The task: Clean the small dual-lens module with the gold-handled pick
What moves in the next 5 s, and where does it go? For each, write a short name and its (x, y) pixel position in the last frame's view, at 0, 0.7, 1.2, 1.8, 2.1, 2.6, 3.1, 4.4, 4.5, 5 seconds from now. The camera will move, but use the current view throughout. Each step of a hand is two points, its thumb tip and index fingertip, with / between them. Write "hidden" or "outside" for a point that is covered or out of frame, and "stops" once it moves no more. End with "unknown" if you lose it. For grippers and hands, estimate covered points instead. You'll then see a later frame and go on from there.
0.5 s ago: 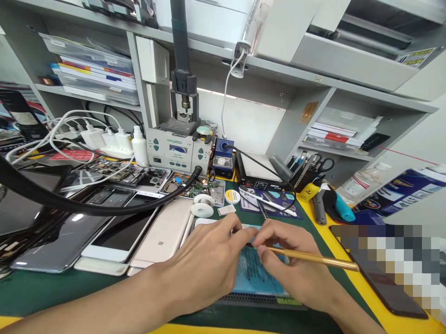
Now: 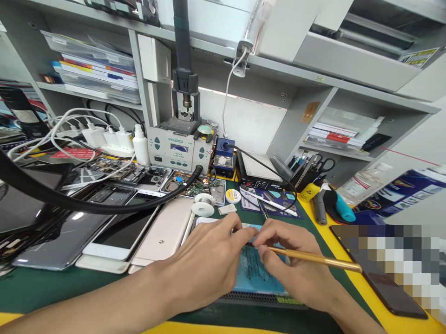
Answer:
small dual-lens camera module: hidden (245, 239) (246, 233) (246, 232) (248, 233) (252, 228) stops
gold-handled pick: (308, 257) (312, 256) (309, 244) (309, 248) (318, 251) (319, 240) (311, 256) (307, 259) stops
left hand: (236, 247)/(252, 245) (235, 243)/(258, 236) (241, 232)/(258, 226) (243, 229)/(258, 224) (247, 230)/(254, 227) (249, 225)/(251, 223) (251, 225)/(248, 224) (251, 226)/(249, 225) (252, 227)/(249, 224) (249, 224)/(247, 224)
right hand: (262, 249)/(260, 253) (263, 244)/(260, 247) (264, 235)/(262, 241) (261, 237)/(260, 244) (272, 236)/(269, 245) (282, 225)/(275, 225) (274, 238)/(270, 237) (273, 239)/(269, 239) (274, 240)/(270, 239) (277, 242)/(272, 240)

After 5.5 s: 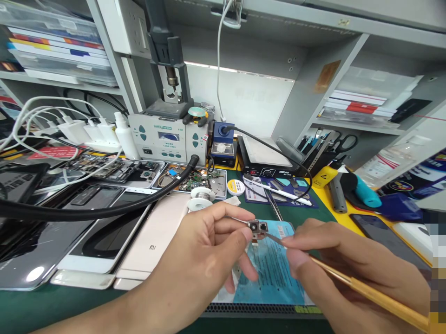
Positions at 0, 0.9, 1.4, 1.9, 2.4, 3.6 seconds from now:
small dual-lens camera module: (258, 229) (255, 226) (245, 211) (244, 212) (244, 211) (252, 224)
gold-handled pick: (348, 280) (360, 221) (305, 203) (263, 195) (262, 213) (262, 213)
metal tweezers: (274, 206) (274, 206) (274, 203) (274, 201) (274, 199) (354, 231)
left hand: (256, 226)/(254, 225) (254, 225)/(250, 221) (250, 212)/(243, 206) (249, 212)/(240, 206) (247, 211)/(241, 204) (259, 227)/(252, 220)
right hand: (296, 247)/(289, 250) (301, 202)/(300, 202) (287, 203)/(274, 202) (264, 189)/(255, 194) (276, 206)/(289, 219) (304, 227)/(290, 214)

